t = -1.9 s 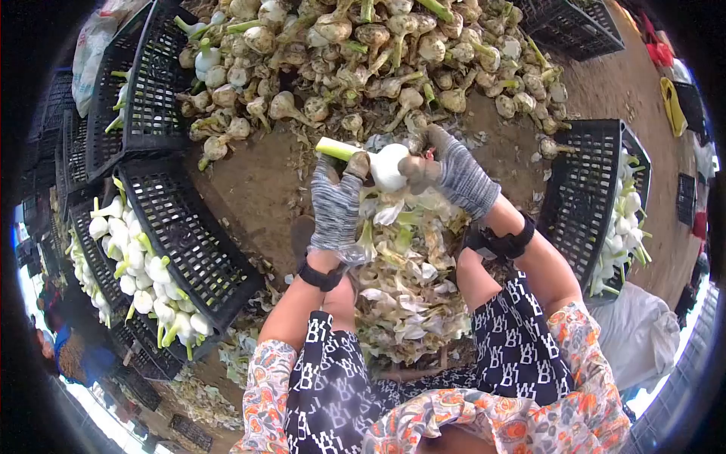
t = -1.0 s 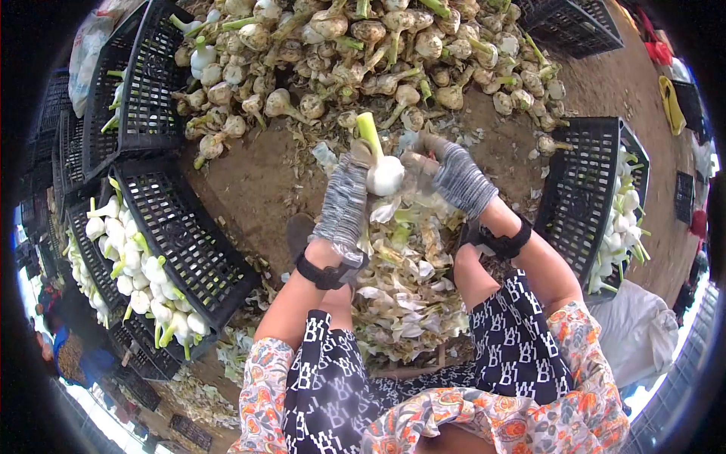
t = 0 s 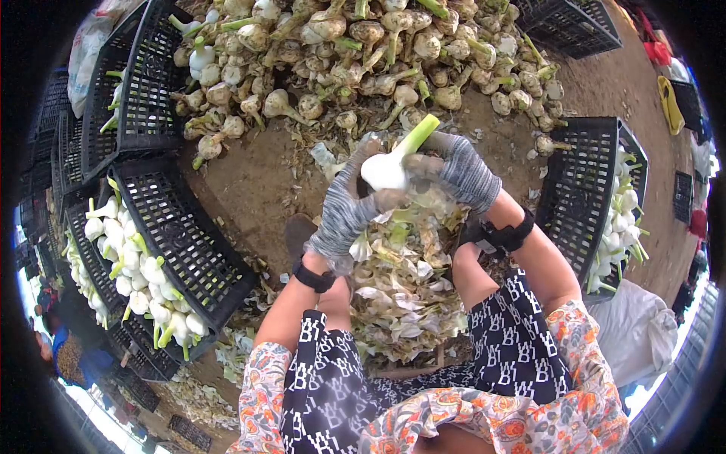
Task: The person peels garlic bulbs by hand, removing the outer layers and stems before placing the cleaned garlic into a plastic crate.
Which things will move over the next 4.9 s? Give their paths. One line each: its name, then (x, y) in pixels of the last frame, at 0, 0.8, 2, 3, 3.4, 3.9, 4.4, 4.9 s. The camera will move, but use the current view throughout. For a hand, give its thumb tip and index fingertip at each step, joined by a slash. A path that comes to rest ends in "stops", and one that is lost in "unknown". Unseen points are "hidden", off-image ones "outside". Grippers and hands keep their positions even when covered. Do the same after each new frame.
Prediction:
garlic bulb with thick green stem: (383, 171) (399, 172) (359, 169) hidden hidden hidden hidden hidden
large garlic bulb with stem: (448, 96) (448, 96) (448, 96) (426, 121) (386, 149) (375, 170) (394, 169) (403, 190)
left hand: (396, 195)/(373, 141) (409, 177)/(388, 153) (330, 161)/(341, 152) (400, 175)/(371, 132) (400, 171)/(377, 129) (348, 127)/(385, 156) (400, 163)/(386, 144) (397, 189)/(400, 170)
right hand: (410, 163)/(407, 153) (430, 177)/(414, 160) (401, 149)/(399, 130) (438, 111)/(441, 109) (418, 139)/(412, 136) (408, 180)/(398, 168) (439, 163)/(421, 142) (430, 137)/(424, 135)

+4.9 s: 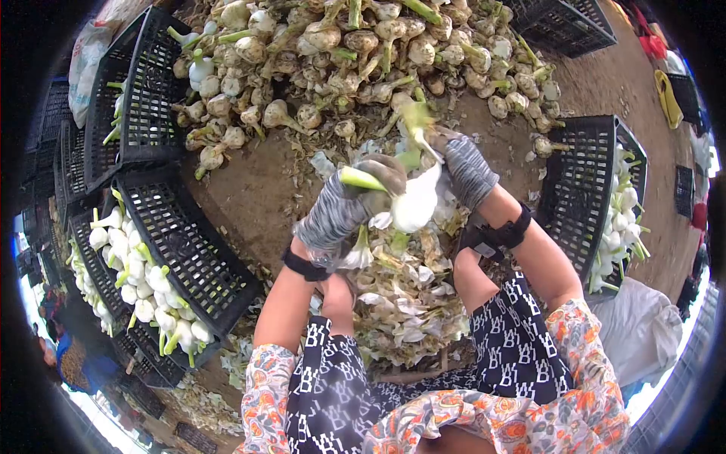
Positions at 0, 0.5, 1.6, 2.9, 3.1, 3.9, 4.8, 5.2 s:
large garlic bulb with stem: (399, 199) (362, 158) (380, 174) (379, 183) (374, 184) (376, 182) (367, 169) (344, 164)
left hand: (393, 198)/(396, 178) (335, 162)/(353, 153) (359, 167)/(355, 160) (354, 168)/(374, 163) (353, 166)/(375, 164) (353, 169)/(375, 163) (347, 170)/(368, 161) (322, 167)/(339, 155)
right hand: (425, 145)/(420, 143) (447, 176)/(440, 151) (405, 161)/(405, 160) (390, 158)/(395, 164) (392, 177)/(396, 168) (395, 169)/(394, 165) (410, 200)/(405, 178) (425, 166)/(426, 154)

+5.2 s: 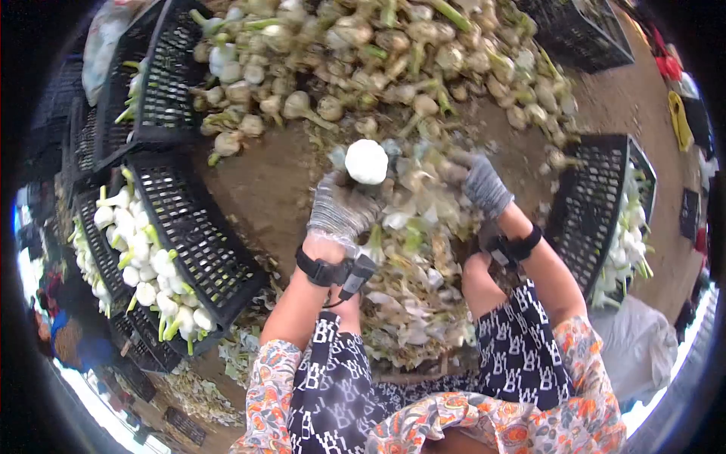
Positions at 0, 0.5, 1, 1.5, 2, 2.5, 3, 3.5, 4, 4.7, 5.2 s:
small garlic bulb with stem: (430, 128) (430, 128) (431, 135) (473, 167) (468, 172) (428, 175) (439, 166) (439, 171) (451, 179) (438, 185) (462, 167)
left hand: (344, 163)/(362, 152) (206, 117)/(221, 104) (418, 171)/(406, 135) (449, 193)/(434, 148) (430, 181)/(430, 154) (388, 145)/(412, 167) (402, 159)/(406, 141) (425, 177)/(412, 152) (421, 168)/(424, 171) (410, 163)/(432, 181) (436, 196)/(434, 172)
right hand: (446, 169)/(447, 158) (468, 138)/(473, 138) (432, 132)/(432, 133) (466, 158)/(455, 151) (458, 171)/(452, 160) (444, 191)/(438, 178) (451, 173)/(439, 162) (454, 171)/(440, 165) (456, 184)/(446, 150) (460, 198)/(448, 183) (468, 191)/(457, 172)

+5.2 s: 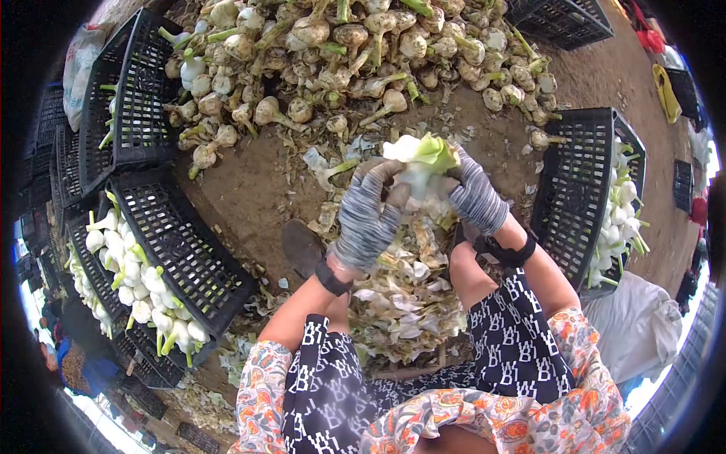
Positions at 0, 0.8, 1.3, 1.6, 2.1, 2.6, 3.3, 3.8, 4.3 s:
small garlic bulb with stem: (405, 157) (398, 188) (358, 167) (373, 169) (379, 172) (377, 176) (68, 129) hidden hidden
garlic bulb with long thin stem: (394, 101) (394, 101) (394, 101) (394, 101) (394, 101) (394, 101) (395, 95) (405, 141) (394, 163)
left hand: (405, 189)/(401, 164) (388, 187)/(388, 176) (338, 171)/(357, 152) (355, 171)/(374, 158) (358, 173)/(376, 168) (353, 169)/(362, 168) (94, 180)/(117, 135) (372, 179)/(361, 158) (410, 186)/(388, 143)
right hand: (439, 180)/(427, 162) (467, 165)/(446, 165) (427, 214)/(430, 197) (406, 181)/(406, 151) (402, 176)/(409, 159) (395, 176)/(397, 158) (405, 110)/(393, 92) (416, 119)/(413, 124) (412, 147)/(409, 146)

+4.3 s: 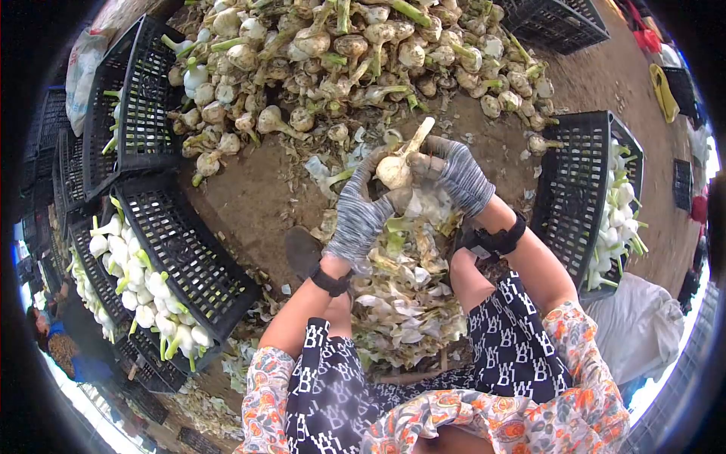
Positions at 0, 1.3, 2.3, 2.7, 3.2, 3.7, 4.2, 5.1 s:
garlic bulb with long thin stem: (394, 171) (382, 191) (374, 180) (377, 181) (391, 177) (386, 176) (386, 181) (363, 166)
left hand: (409, 193)/(388, 152) (369, 161)/(387, 193) (355, 157)/(375, 162) (370, 158)/(398, 173) (374, 159)/(396, 156) (386, 174)/(380, 157) (379, 183)/(377, 167) (343, 171)/(362, 163)
right hand: (412, 155)/(408, 154) (411, 197)/(402, 178) (392, 194)/(390, 179) (398, 173)/(391, 164) (422, 157)/(410, 149) (414, 176)/(412, 154) (429, 156)/(418, 152) (415, 195)/(410, 165)

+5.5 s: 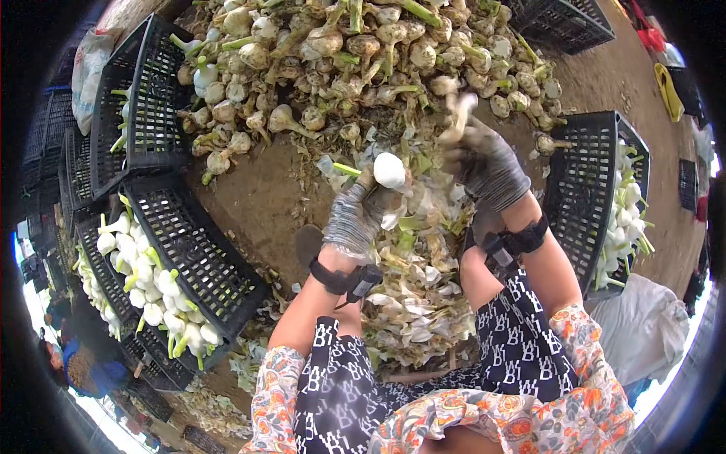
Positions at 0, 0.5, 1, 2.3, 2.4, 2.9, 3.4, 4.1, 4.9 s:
garlic bulb with long thin stem: (389, 170) (146, 144) hidden hidden hidden hidden hidden hidden hidden
round dirty garlic bulb: (313, 117) (313, 117) (310, 110) (393, 173) (393, 176) (400, 177) (393, 178) (401, 170) (397, 177)
left hand: (365, 169)/(382, 167) (148, 175)/(159, 150) (322, 129)/(307, 103) (389, 177)/(395, 160) (377, 168)/(396, 163) (400, 171)/(398, 151) (373, 173)/(386, 155) (418, 192)/(407, 153) (407, 181)/(404, 157)
right hand: (459, 138)/(447, 129) (418, 165)/(416, 159) (403, 165)/(401, 159) (426, 171)/(419, 158) (429, 174)/(422, 160) (430, 180)/(420, 166) (453, 206)/(443, 199) (411, 179)/(418, 155) (438, 182)/(430, 174)

